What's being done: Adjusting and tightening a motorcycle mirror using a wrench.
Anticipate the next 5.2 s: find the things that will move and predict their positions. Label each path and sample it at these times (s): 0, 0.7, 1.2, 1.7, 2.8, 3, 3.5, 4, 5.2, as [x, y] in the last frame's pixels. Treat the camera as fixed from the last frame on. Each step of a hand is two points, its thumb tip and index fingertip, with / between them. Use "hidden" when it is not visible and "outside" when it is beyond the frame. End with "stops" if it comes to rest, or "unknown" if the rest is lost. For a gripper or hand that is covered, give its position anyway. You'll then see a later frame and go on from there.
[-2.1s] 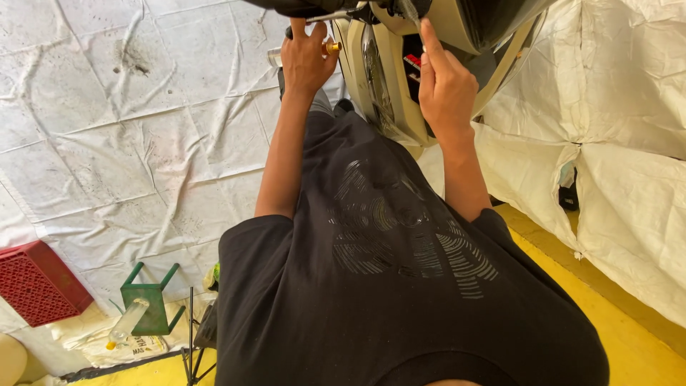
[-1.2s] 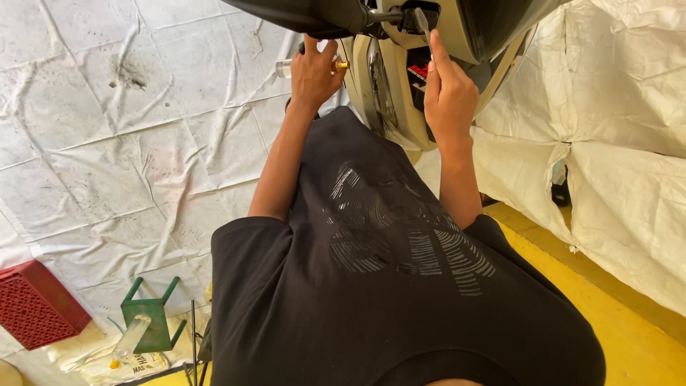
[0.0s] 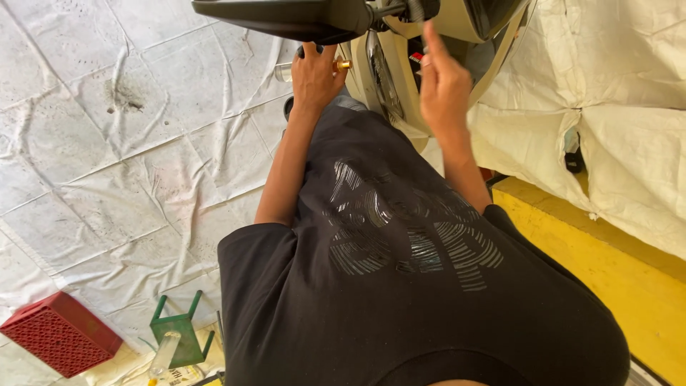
clear toothbrush: [421, 24] [426, 23] [427, 27] [427, 29] [434, 31] [428, 31] [434, 35] [443, 35] [426, 36]
left hand: [337, 60]/[334, 36] [338, 59]/[333, 38] [338, 63]/[329, 46] [336, 62]/[330, 48] [333, 60]/[330, 43] [335, 60]/[330, 48] [334, 63]/[332, 49] [335, 71]/[331, 55] [335, 71]/[328, 56]
right hand: [423, 53]/[427, 23] [431, 55]/[434, 23] [432, 57]/[435, 25] [433, 59]/[435, 27] [437, 49]/[428, 36] [430, 45]/[421, 33] [435, 50]/[423, 40] [443, 46]/[431, 40] [433, 45]/[428, 38]

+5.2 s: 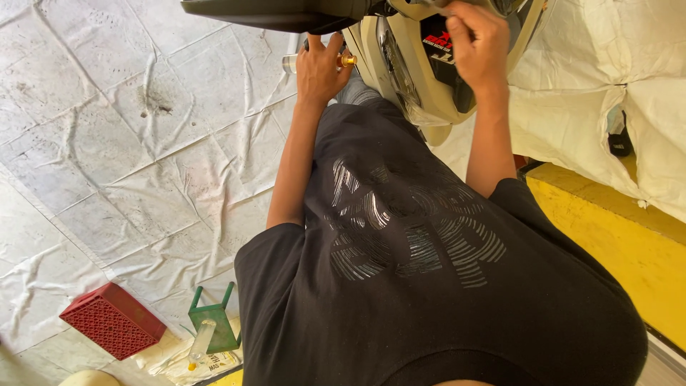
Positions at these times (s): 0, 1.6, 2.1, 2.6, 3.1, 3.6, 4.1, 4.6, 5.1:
clear toothbrush: [437, 4] hidden hidden hidden [383, 17] [376, 30] [370, 32] [374, 29] [379, 40]
small clear spray bottle with gold nozzle: [318, 62] [296, 52] [293, 57] [279, 65] [277, 71] [274, 71] [272, 73] [278, 76] [281, 74]
left hand: [349, 55]/[339, 40] [306, 52]/[303, 41] [309, 45]/[302, 43] [292, 60]/[287, 54] [288, 61]/[281, 59] [282, 62]/[275, 59] [280, 64]/[275, 62] [288, 63]/[281, 62] [295, 63]/[289, 64]

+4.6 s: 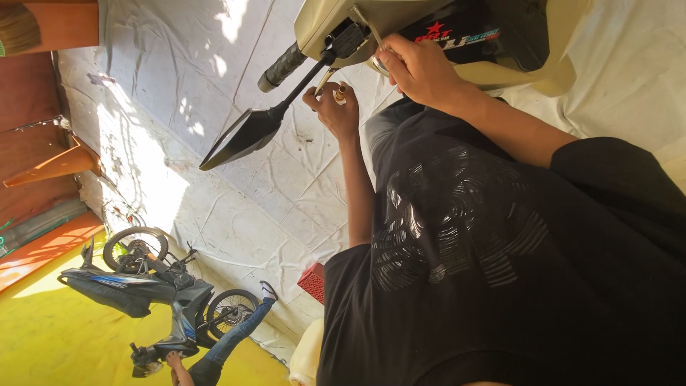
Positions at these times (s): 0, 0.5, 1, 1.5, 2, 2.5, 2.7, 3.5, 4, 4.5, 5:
clear toothbrush: [376, 34] [386, 40] [393, 33] [392, 33] [396, 40] [376, 41] [386, 36] [383, 36] [386, 23] [380, 53] [381, 42]
small clear spray bottle with gold nozzle: [339, 99] [338, 98] [344, 97] [345, 93] [348, 88] [347, 89] [346, 89] [359, 81] [361, 85] stops
left hand: [343, 84]/[337, 86] [346, 82]/[342, 86] [350, 83]/[344, 86] [352, 85]/[345, 83] [355, 77]/[345, 76] [354, 79]/[345, 76] [355, 78]/[346, 78] [367, 68]/[358, 75] [371, 64]/[361, 70] [369, 64]/[360, 71] [367, 67]/[357, 74]
right hand: [381, 58]/[383, 62] [391, 60]/[387, 63] [398, 54]/[391, 56] [399, 54]/[395, 51] [405, 50]/[400, 42] [388, 47]/[384, 42] [399, 40]/[396, 34] [398, 42]/[387, 29] [399, 35]/[399, 29] [388, 67]/[400, 62] [388, 60]/[398, 59]

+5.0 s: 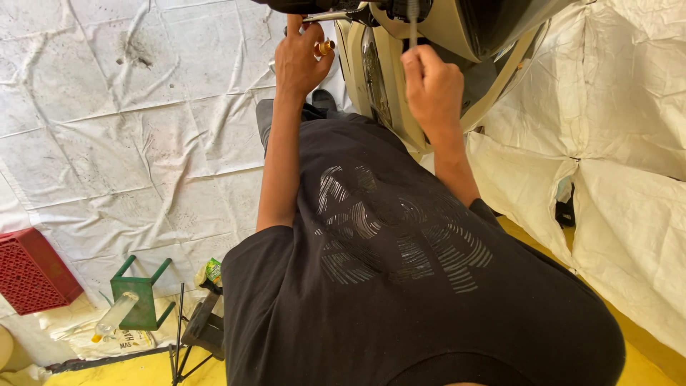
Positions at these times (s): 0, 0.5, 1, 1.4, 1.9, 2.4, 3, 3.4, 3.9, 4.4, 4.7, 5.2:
clear toothbrush: [413, 35] [419, 38] [419, 35] [407, 32] [407, 35] [424, 44] [407, 42] [413, 41] [398, 33] [402, 39] stops
right hand: [409, 53]/[408, 61] [409, 53]/[405, 62] [406, 50]/[398, 55] [398, 47]/[390, 57] [402, 51]/[390, 54] [415, 57]/[400, 58] [396, 55]/[379, 54] [402, 56]/[385, 56] [393, 48]/[376, 47] [397, 50]/[379, 50] stops

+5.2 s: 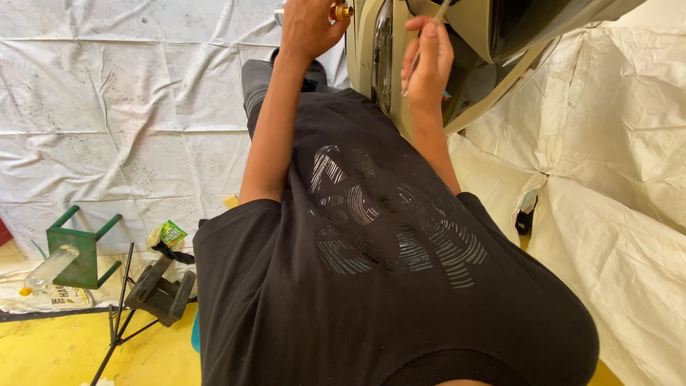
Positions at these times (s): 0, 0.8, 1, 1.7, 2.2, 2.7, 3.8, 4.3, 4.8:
clear toothbrush: [436, 21] [439, 26] [419, 24] [423, 38] [429, 27] [426, 16] [439, 23] [416, 31] [426, 47]
small clear spray bottle with gold nozzle: [318, 14] [313, 16] [310, 18] [308, 21] [310, 18] [309, 16] [285, 33] [263, 34] [260, 10]
left hand: [342, 12]/[335, 9] [338, 14]/[332, 8] [336, 14]/[329, 8] [335, 20]/[326, 10] [334, 19]/[326, 15] [333, 20]/[325, 13] outside outside [305, 3]/outside
right hand: [429, 31]/[405, 27] [432, 37]/[409, 37] [414, 34]/[391, 35] [412, 46]/[389, 48] [418, 37]/[402, 45] [415, 32]/[396, 40] [430, 29]/[414, 43] [407, 42]/[392, 50] [416, 52]/[400, 59]

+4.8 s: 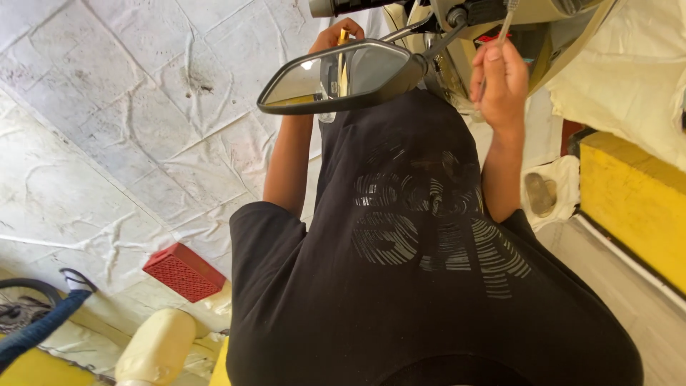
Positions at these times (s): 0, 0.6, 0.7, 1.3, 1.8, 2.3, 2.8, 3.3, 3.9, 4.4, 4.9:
clear toothbrush: [501, 39] [471, 44] [474, 42] [467, 34] [488, 38] [464, 40] [460, 42] [472, 45] [460, 33] [433, 29] [428, 24]
small clear spray bottle with gold nozzle: [332, 77] [340, 52] [340, 47] [339, 39] [339, 99] [332, 104] [328, 102] [334, 104] [331, 94] [328, 99] [364, 109]
left hand: [365, 51]/[361, 42] [367, 52]/[360, 44] [367, 54]/[359, 44] [365, 41]/[355, 39] [330, 38]/[355, 39] [329, 34]/[349, 39] [317, 46]/[347, 40] [339, 47]/[343, 42] [301, 56]/[321, 60] [307, 76]/[324, 79] [359, 88]/[368, 104]
right hand: [490, 50]/[474, 61] [466, 53]/[452, 65] [468, 53]/[455, 68] [464, 44]/[449, 59] [475, 50]/[459, 66] [455, 57]/[442, 72] [458, 57]/[446, 73] [460, 61]/[446, 74] [451, 52]/[439, 67] [431, 48]/[424, 62] [430, 42]/[428, 50]

